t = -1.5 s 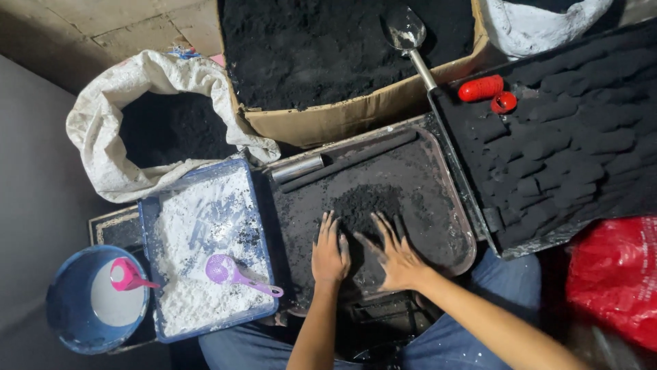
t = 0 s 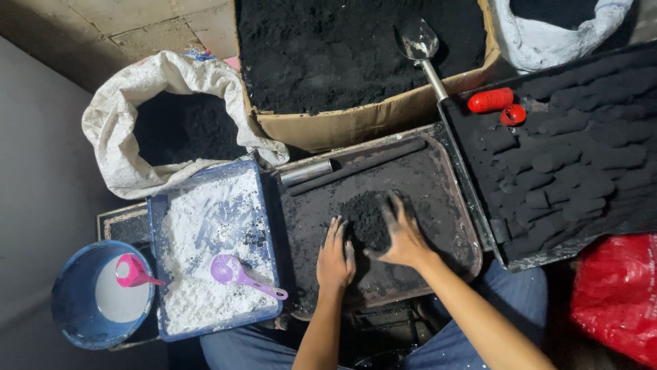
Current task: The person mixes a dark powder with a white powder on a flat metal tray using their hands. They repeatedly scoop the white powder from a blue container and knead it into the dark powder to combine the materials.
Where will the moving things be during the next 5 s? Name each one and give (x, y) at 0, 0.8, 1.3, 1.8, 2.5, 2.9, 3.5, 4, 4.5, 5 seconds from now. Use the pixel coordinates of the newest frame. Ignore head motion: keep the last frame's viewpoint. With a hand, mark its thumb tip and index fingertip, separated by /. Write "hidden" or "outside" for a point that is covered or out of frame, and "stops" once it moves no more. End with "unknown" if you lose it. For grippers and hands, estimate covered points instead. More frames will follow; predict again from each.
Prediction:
left hand: (348, 242)/(345, 223) (348, 241)/(345, 219) (350, 241)/(346, 219) (350, 241)/(346, 221) (352, 242)/(346, 222) (355, 243)/(346, 221) (354, 244)/(346, 221) (350, 241)/(348, 224) (350, 242)/(347, 238) (351, 240)/(347, 236)
right hand: (366, 258)/(378, 200) (363, 242)/(364, 215) (380, 230)/(374, 217) (381, 232)/(374, 210) (393, 216)/(398, 204) (411, 219)/(416, 209) (403, 227)/(411, 211) (391, 230)/(391, 221) (391, 231)/(398, 224) (399, 240)/(400, 234)

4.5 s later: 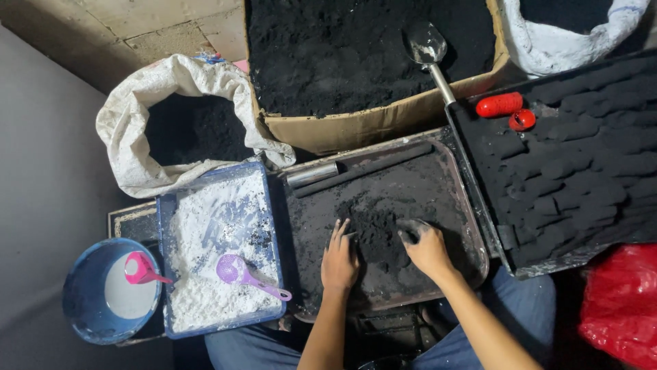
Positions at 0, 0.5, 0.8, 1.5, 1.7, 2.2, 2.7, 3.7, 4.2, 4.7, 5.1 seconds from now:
pile of black powder mixture: (377, 235) (379, 233) (380, 235) (377, 234) (377, 232) (376, 233) (368, 226) (376, 236) (389, 237) (394, 240) (394, 240)
left hand: (355, 244)/(352, 241) (356, 243)/(352, 239) (356, 244)/(353, 238) (355, 244)/(353, 238) (355, 244)/(353, 237) (354, 245)/(350, 229) (371, 219)/(355, 197) (369, 247)/(357, 224) (402, 251)/(388, 217) (385, 245)/(384, 228) (382, 233)/(373, 234)
right hand: (397, 234)/(403, 228) (404, 244)/(406, 237) (407, 240)/(408, 236) (402, 251)/(404, 242) (393, 272)/(387, 244) (380, 257)/(393, 252) (354, 257)/(362, 210) (387, 231)/(394, 226) (401, 226)/(404, 219) (414, 233)/(420, 227) (413, 245)/(410, 230)

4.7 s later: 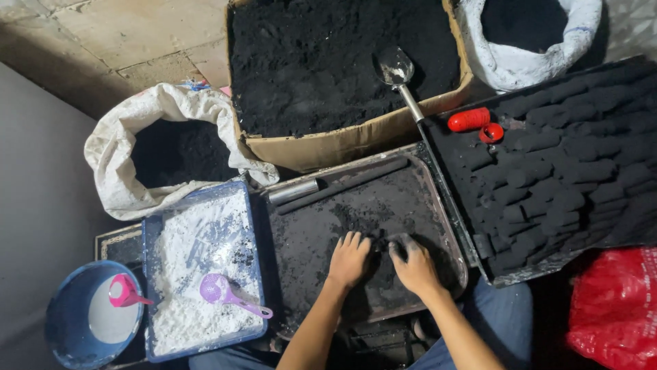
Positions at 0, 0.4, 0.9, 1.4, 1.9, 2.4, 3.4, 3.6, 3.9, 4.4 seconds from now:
pile of black powder mixture: (376, 252) (374, 252) (375, 250) (378, 250) (376, 253) (365, 252) (352, 245) (357, 241) (348, 246) (357, 243)
left hand: (368, 258)/(368, 241) (362, 245)/(354, 247) (351, 256)/(350, 246) (360, 246)/(358, 237) (344, 244)/(343, 254) (349, 285)/(331, 255) (321, 256)/(290, 242) (338, 259)/(333, 233) (311, 278)/(280, 261) (323, 238)/(295, 220)
right hand: (391, 245)/(399, 239) (391, 255)/(388, 242) (395, 237)/(402, 229) (396, 236)/(400, 231) (403, 230)/(405, 230) (368, 269)/(378, 224) (369, 255)/(381, 223) (371, 253)/(381, 225) (371, 251)/(381, 223) (374, 248)/(381, 223)

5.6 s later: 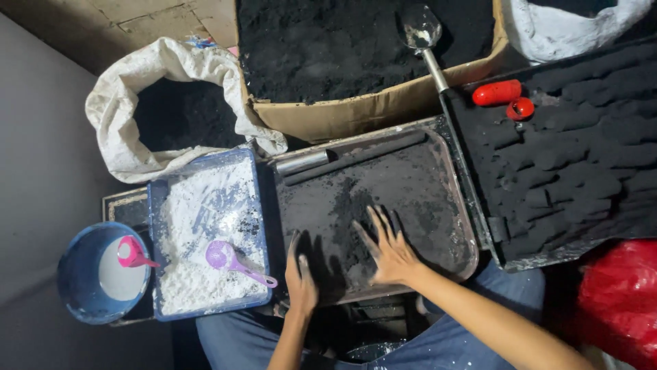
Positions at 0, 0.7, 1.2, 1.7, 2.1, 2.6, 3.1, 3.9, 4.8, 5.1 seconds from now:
pile of black powder mixture: (357, 228) (354, 219) (367, 215) (368, 214) (366, 212) (357, 217) (364, 221) (374, 228) stops
left hand: (301, 256)/(298, 234) (362, 290)/(327, 241) (363, 244)/(338, 219) (329, 209)/(323, 192) (367, 207)/(350, 180) (338, 206)/(354, 196) (340, 204)/(357, 201) (348, 207)/(356, 202) (355, 208)/(358, 203) (355, 207)/(357, 202)
right hand: (365, 285)/(355, 223) (358, 250)/(370, 200) (406, 237)/(438, 203) (371, 246)/(393, 202) (344, 240)/(352, 204) (366, 235)/(360, 222) (375, 237)/(369, 209) (389, 228)/(389, 211) (394, 227)/(391, 203) (381, 228)/(381, 210)

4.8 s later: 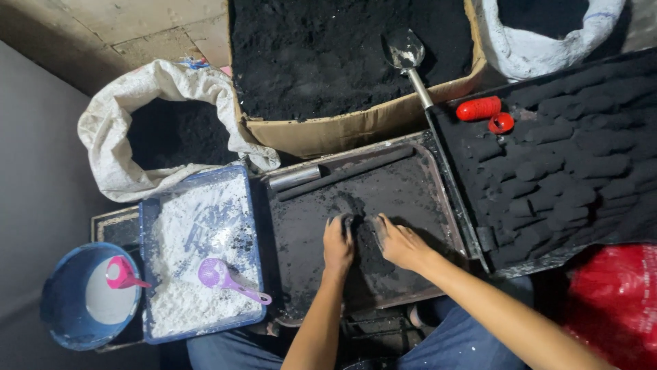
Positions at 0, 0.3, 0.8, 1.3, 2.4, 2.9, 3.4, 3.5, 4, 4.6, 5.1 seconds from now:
pile of black powder mixture: (365, 237) (366, 237) (366, 237) (368, 236) (373, 236) (372, 238) (368, 239) (363, 240) (362, 233) (355, 232) (362, 223)
left hand: (347, 222)/(350, 216) (347, 220)/(349, 215) (346, 222)/(347, 214) (345, 221)/(348, 214) (354, 223)/(352, 220) (355, 227)/(348, 224) (349, 229)/(346, 225) (341, 224)/(342, 221) (361, 229)/(353, 200) (326, 235)/(331, 226) (351, 241)/(344, 220)
right hand: (385, 239)/(382, 215) (373, 240)/(372, 222) (374, 231)/(377, 220) (379, 236)/(379, 225) (386, 229)/(392, 217) (362, 209)/(368, 200) (369, 232)/(362, 218) (366, 263)/(359, 222) (362, 247)/(360, 229) (364, 243)/(364, 213) (360, 242)/(360, 231)

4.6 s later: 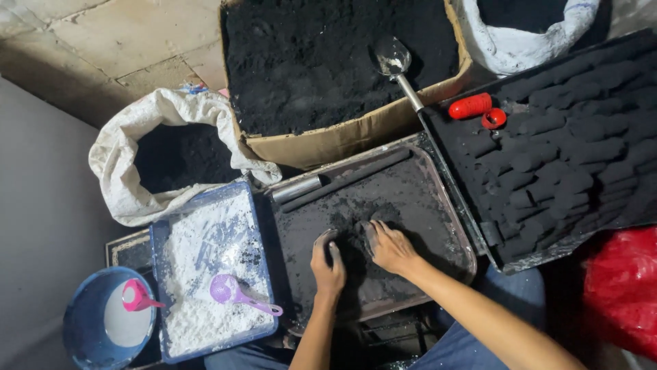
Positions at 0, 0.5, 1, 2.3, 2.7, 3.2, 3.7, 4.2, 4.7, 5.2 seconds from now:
pile of black powder mixture: (359, 238) (365, 228) (378, 237) (367, 242) (372, 242) (374, 242) (363, 241) (364, 234) (364, 237) (357, 231)
left hand: (330, 243)/(334, 233) (355, 247)/(346, 227) (352, 243)/(343, 224) (350, 230)/(340, 220) (359, 246)/(359, 233) (346, 241)/(341, 237) (335, 240)/(330, 225) (349, 227)/(333, 213) (344, 252)/(335, 216) (352, 225)/(332, 206)
right hand: (369, 249)/(367, 219) (365, 248)/(364, 236) (383, 273)/(382, 216) (379, 242)/(377, 235) (384, 236)/(380, 231) (397, 237)/(392, 225) (370, 283)/(370, 221) (363, 251)/(358, 242) (369, 263)/(364, 219) (364, 258)/(356, 243)

